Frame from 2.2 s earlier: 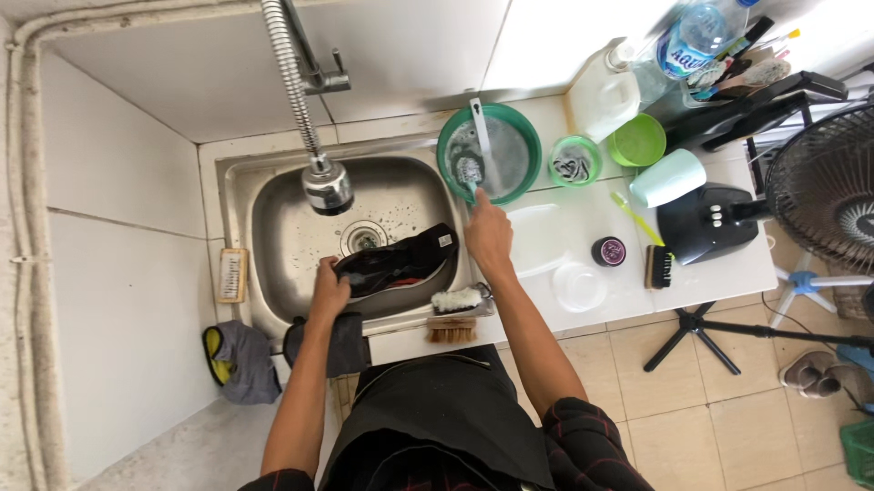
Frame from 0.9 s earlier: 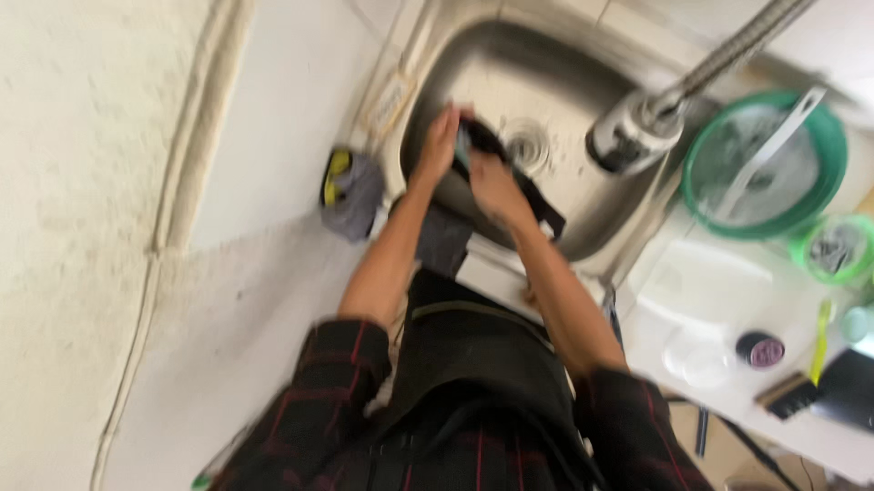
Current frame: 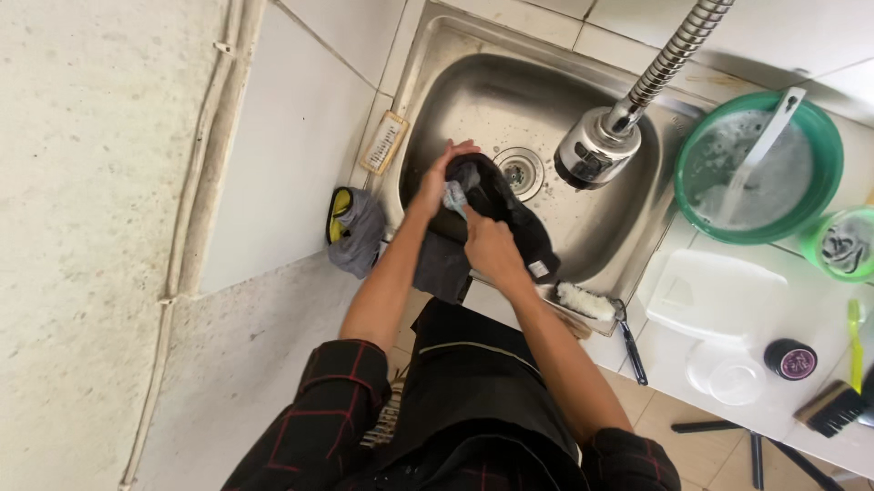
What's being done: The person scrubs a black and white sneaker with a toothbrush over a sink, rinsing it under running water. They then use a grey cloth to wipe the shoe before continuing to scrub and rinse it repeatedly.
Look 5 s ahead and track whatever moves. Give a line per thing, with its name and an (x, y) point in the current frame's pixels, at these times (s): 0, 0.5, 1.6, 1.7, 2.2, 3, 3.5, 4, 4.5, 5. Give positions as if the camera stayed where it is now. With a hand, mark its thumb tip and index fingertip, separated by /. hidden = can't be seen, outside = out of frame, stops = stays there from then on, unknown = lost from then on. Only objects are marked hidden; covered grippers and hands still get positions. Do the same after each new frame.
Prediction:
black sneaker with white sole: (503, 211) (514, 212) (497, 199) (499, 223) (515, 207) (526, 217) (524, 219) (533, 218) (538, 217) (543, 213)
teal scrub brush with white bristles: (459, 202) (474, 205) (474, 197) (475, 195) (477, 212) (483, 219) (466, 209) (493, 218) (494, 236) (709, 190)
left hand: (456, 138)/(484, 140) (477, 142)/(507, 143) (472, 152)/(492, 151) (480, 155)/(497, 152) (487, 157)/(496, 155) (482, 163)/(502, 162) (467, 157)/(501, 161) (484, 174)/(504, 166) (498, 184)/(509, 168) (503, 226)/(467, 180)
right hand: (477, 233)/(463, 208) (491, 255)/(474, 222) (494, 215)/(487, 224) (480, 208)/(475, 217) (498, 229)/(499, 231) (508, 254)/(492, 241) (484, 244)/(473, 226) (496, 232)/(487, 218) (512, 247)/(501, 238) (681, 243)/(698, 217)

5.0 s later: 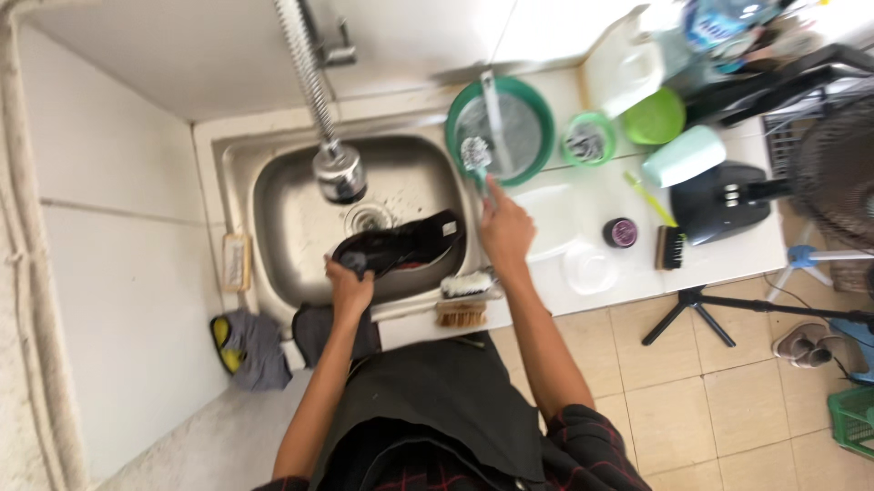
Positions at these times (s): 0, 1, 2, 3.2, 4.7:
black sneaker with white sole: (399, 247) (382, 252) (385, 247) (366, 245) (335, 285)
teal scrub brush with white bristles: (479, 166) (362, 271) (356, 258) (358, 262) (309, 280)
left hand: (375, 275)/(327, 258) (328, 236)/(313, 225) (324, 234)/(316, 227) (322, 231)/(311, 218) (308, 277)/(307, 284)
right hand: (488, 209)/(488, 187) (385, 283)/(368, 273) (378, 278)/(356, 271) (382, 273)/(370, 278) (357, 297)/(329, 277)

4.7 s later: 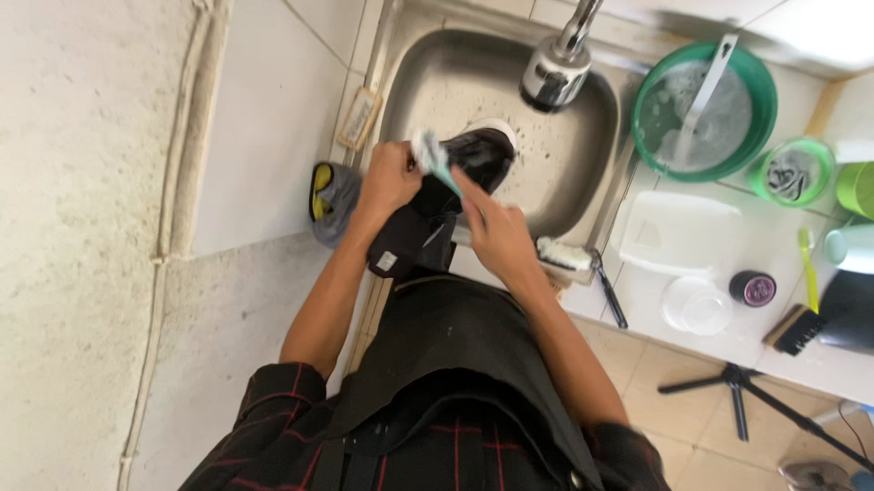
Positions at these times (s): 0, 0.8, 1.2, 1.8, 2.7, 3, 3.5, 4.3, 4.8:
black sneaker with white sole: (451, 184) (449, 195) (445, 196) (426, 202) (480, 151) (498, 182) (463, 157) (454, 202) (454, 204)
teal scrub brush with white bristles: (440, 166) (451, 172) (436, 185) (429, 174) (682, 139) (667, 136) (594, 165) (454, 219) (481, 230)
left hand: (431, 162)/(424, 169) (428, 183)/(426, 188) (419, 186)/(411, 205) (405, 192)/(397, 224) (457, 166)/(423, 138) (478, 192)/(452, 163) (455, 206)/(454, 207) (439, 232)/(433, 239) (438, 233)/(439, 234)
right hand: (475, 208)/(460, 174) (473, 217)/(459, 185) (464, 224)/(451, 192) (456, 203)/(441, 182) (662, 187)/(679, 160) (653, 178)/(664, 155) (605, 212)/(598, 192) (479, 248)/(482, 255) (498, 253)/(501, 258)

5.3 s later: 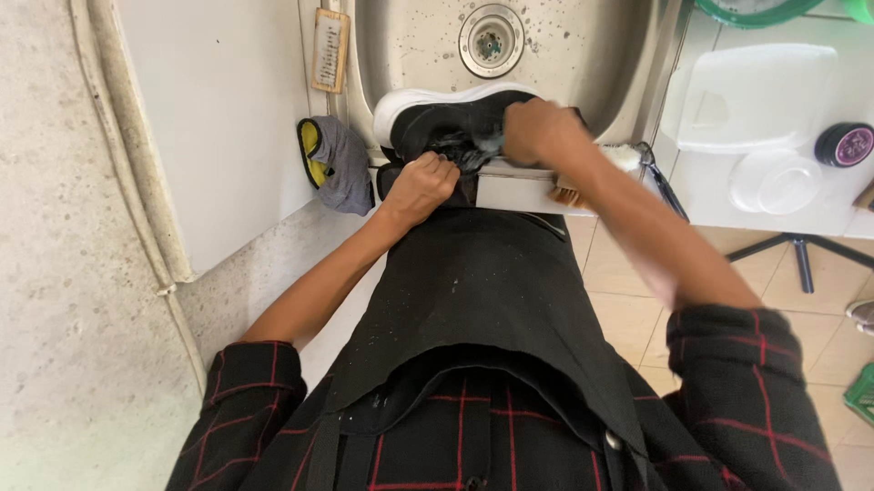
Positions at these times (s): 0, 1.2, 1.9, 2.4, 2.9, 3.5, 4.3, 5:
black sneaker with white sole: (462, 123) (470, 113) (463, 113) (488, 88) (498, 86) (484, 79) (494, 90) (491, 94)
teal scrub brush with white bristles: (492, 143) (493, 136) (497, 133) (571, 64) outside outside (549, 92) (456, 104)
left hand: (459, 171)/(455, 173) (463, 160)/(460, 166) (470, 159)/(461, 166) (486, 143)/(494, 111) (506, 122)/(498, 111) (454, 106)/(449, 107) (515, 128)/(501, 103) (464, 138)/(474, 36)
right hand: (510, 147)/(516, 149) (515, 149)/(527, 149) (492, 119)/(497, 119) (600, 105)/(589, 124) (727, 16)/outside (706, 49)/outside (584, 125)/(593, 122) (464, 108)/(485, 112)

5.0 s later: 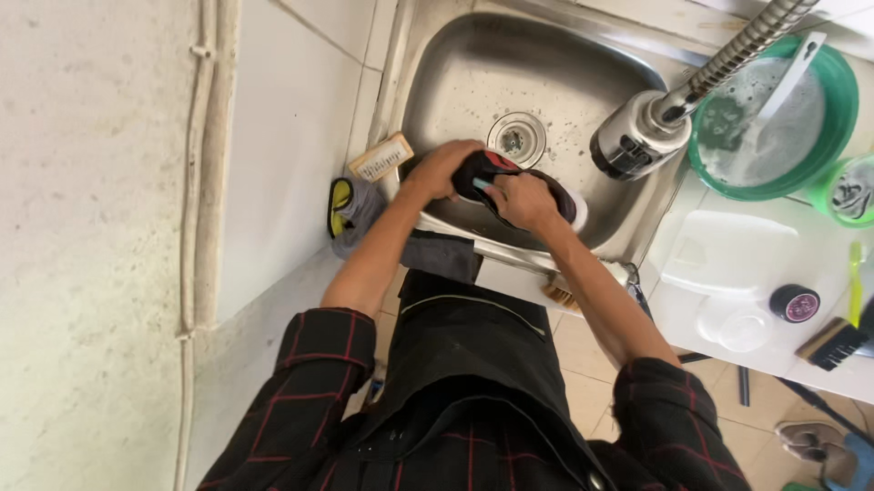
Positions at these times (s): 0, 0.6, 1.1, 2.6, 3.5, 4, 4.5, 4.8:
black sneaker with white sole: (516, 187) (520, 189) (527, 191) (519, 186) (525, 175) (515, 191) (540, 180) (541, 181)
teal scrub brush with white bristles: (482, 185) (494, 181) (505, 181) (502, 193) (512, 174) (492, 195) (671, 167) (728, 150)
left hand: (483, 218)/(513, 136) (480, 216)/(508, 137) (486, 226)/(517, 144) (468, 212)/(517, 140) (476, 210)/(510, 138) (453, 215)/(510, 143) (501, 205)/(486, 123) (524, 202)/(506, 133)
right hand: (489, 192)/(506, 198) (494, 187)/(507, 202) (515, 187)/(532, 203) (513, 205)/(526, 207) (522, 187)/(534, 200) (497, 203)/(509, 204) (660, 222)/(655, 222) (716, 192)/(723, 170)

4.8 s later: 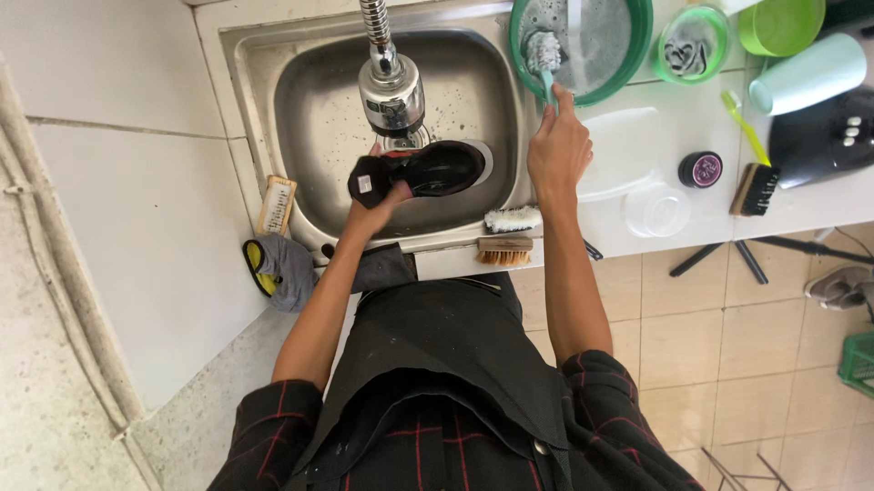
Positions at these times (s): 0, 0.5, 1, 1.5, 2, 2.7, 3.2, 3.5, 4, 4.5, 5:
black sneaker with white sole: (423, 170) (396, 169) (391, 169) (389, 180) (392, 182) (414, 184) (404, 185) (411, 183) (411, 185) (428, 191) (409, 194)
teal scrub brush with white bristles: (548, 75) (449, 156) (365, 184) (367, 205) (389, 209) (397, 191) (369, 204) (379, 192) (398, 203) (419, 211) (408, 206)
left hand: (415, 195)/(376, 144) (343, 146)/(352, 128) (309, 146)/(343, 131) (305, 169)/(339, 151) (308, 188)/(345, 153) (325, 176)/(360, 148) (320, 180)/(359, 160) (325, 188)/(363, 169) (324, 184)/(350, 150) (331, 173)/(365, 139) (358, 183)/(336, 158)
right hand: (557, 113)/(556, 93) (475, 165)/(459, 140) (392, 214)/(374, 188) (396, 232)/(376, 205) (412, 235)/(397, 212) (421, 223)/(405, 196) (404, 240)/(383, 210) (408, 234)/(394, 208) (427, 233)/(412, 216) (438, 217)/(419, 208) (432, 223)/(424, 216)

